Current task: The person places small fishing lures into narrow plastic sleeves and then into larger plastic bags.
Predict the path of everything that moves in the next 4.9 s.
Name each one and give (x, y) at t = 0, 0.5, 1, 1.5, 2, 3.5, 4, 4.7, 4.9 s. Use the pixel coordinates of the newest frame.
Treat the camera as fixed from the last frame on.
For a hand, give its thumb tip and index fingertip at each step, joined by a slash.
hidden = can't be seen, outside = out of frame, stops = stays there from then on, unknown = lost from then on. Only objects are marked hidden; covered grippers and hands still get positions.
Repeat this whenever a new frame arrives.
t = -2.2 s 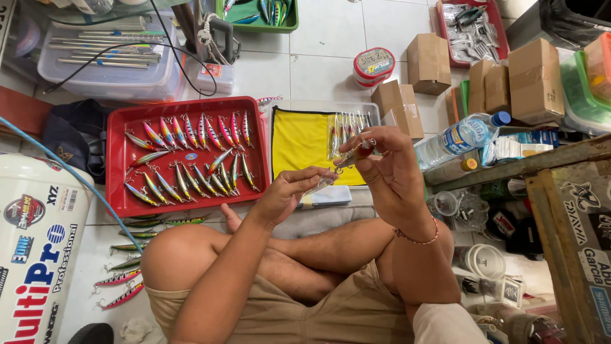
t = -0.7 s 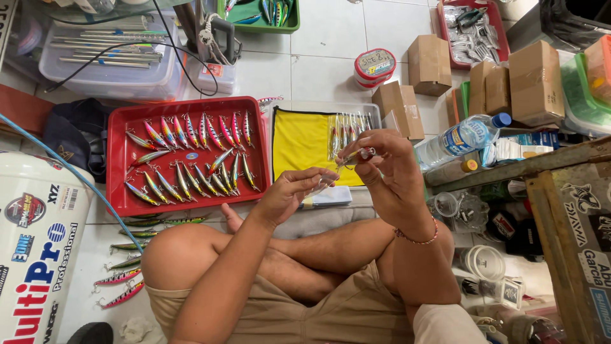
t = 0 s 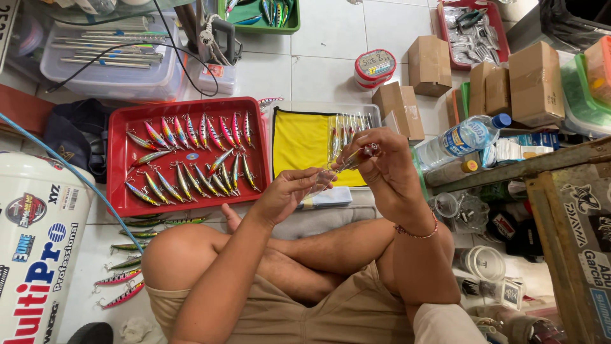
red-headed silver fishing lure: (357, 157) (353, 158) (352, 153) (351, 152) (349, 153) (316, 194) (344, 167) (344, 154) (344, 154)
narrow clear plastic sleeve: (314, 188) (310, 190) (309, 190) (309, 192) (308, 191) (291, 171) (301, 170) (309, 192) (309, 191)
left hand: (315, 175)/(325, 167) (313, 179)/(324, 172) (314, 179)/(325, 172) (316, 179)/(328, 174) (317, 179)/(326, 171) (302, 166)/(300, 162) (297, 163)/(300, 159) (312, 171)/(321, 170) (312, 171)/(321, 170)
right hand: (366, 161)/(365, 142) (363, 159)/(361, 142) (364, 155)/(363, 135) (364, 155)/(364, 136) (361, 158)/(364, 135) (317, 199)/(305, 188) (346, 176)/(337, 160) (355, 158)/(355, 134) (354, 157)/(354, 135)

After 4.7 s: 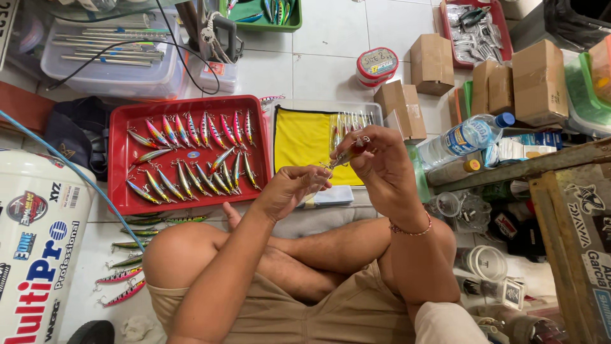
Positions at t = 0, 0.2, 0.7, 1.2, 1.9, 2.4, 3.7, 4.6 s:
red-headed silver fishing lure: (347, 154) (347, 154) (342, 153) (346, 144) (352, 142) (353, 144) (351, 143) (349, 148)
left hand: (315, 170)/(324, 169) (315, 170)/(323, 169) (314, 172)/(324, 173) (322, 180)/(330, 169) (316, 169)/(337, 173) (313, 172)/(327, 172) stops
right hand: (358, 157)/(359, 134) (357, 156)/(357, 135) (349, 157)/(350, 135) (355, 147)/(358, 124) (360, 143)/(364, 120) (367, 146)/(369, 121) (366, 142)/(370, 117) (360, 151)/(365, 128)

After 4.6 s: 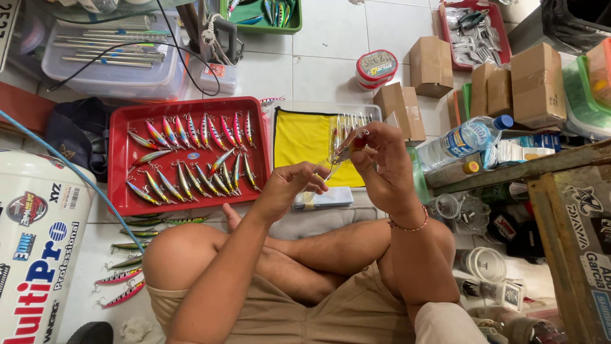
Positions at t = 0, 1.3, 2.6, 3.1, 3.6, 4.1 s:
red-headed silver fishing lure: (348, 149) (340, 146) (331, 140) (334, 146) stops
narrow clear plastic sleeve: (311, 190) (310, 185) (300, 183) (300, 185) (300, 189) (300, 191)
left hand: (309, 167)/(327, 172) (323, 182)/(324, 168) (313, 169)/(316, 159) stops
right hand: (360, 153)/(365, 129) (352, 146)/(353, 126) (338, 137)/(337, 119) (341, 142)/(334, 126) (338, 146)/(332, 130) (335, 148)/(332, 133)

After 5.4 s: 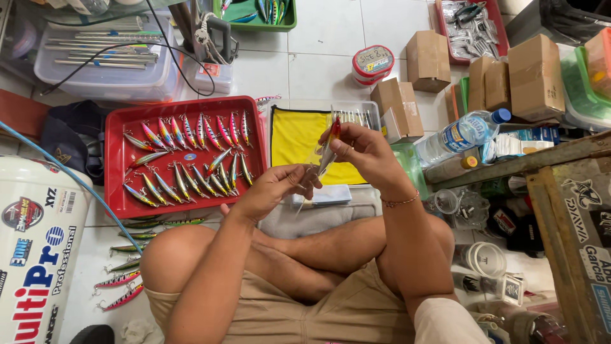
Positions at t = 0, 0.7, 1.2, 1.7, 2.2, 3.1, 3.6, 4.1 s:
red-headed silver fishing lure: (328, 152) (324, 159) (323, 168) (326, 131) (280, 157) (263, 157) (266, 158) (271, 151)
narrow clear plastic sleeve: (305, 191) (314, 187) (309, 189) (301, 131) (251, 141) (242, 140) (242, 138) (251, 131)
left hand: (301, 168)/(320, 170) (305, 170)/(327, 171) (307, 169)/(326, 174) (274, 152)/(255, 108) (228, 129)/(211, 111) (222, 135)/(202, 104) (217, 129)/(199, 97) (238, 132)/(234, 110)
right hand: (332, 143)/(323, 136) (329, 145)/(320, 141) (329, 146)/(327, 143) (350, 119)/(353, 115) (317, 169)/(311, 158) (296, 175)/(295, 173) (300, 178)/(297, 180) (301, 178)/(299, 181)

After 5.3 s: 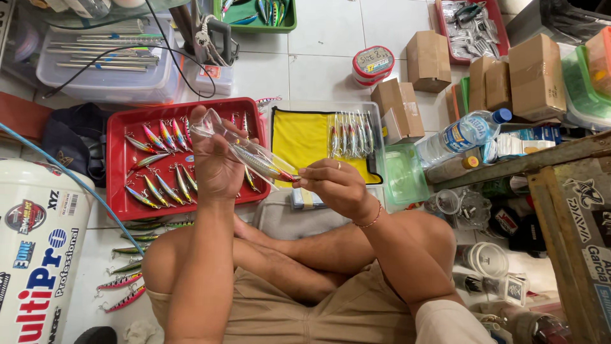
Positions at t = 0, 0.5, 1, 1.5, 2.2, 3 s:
red-headed silver fishing lure: (262, 164) (262, 165) (257, 167) (259, 167) (262, 159) (259, 152)
left hand: (215, 138)/(200, 108) (213, 141)/(205, 109) (207, 142)/(195, 108) (205, 138)/(189, 104) (221, 135)/(199, 103) (215, 128)/(219, 108)
right hand: (299, 181)/(299, 185) (298, 185)/(296, 188) (292, 188)/(290, 188) (294, 186)/(293, 186) (296, 177)/(296, 177) (293, 167)/(293, 160)

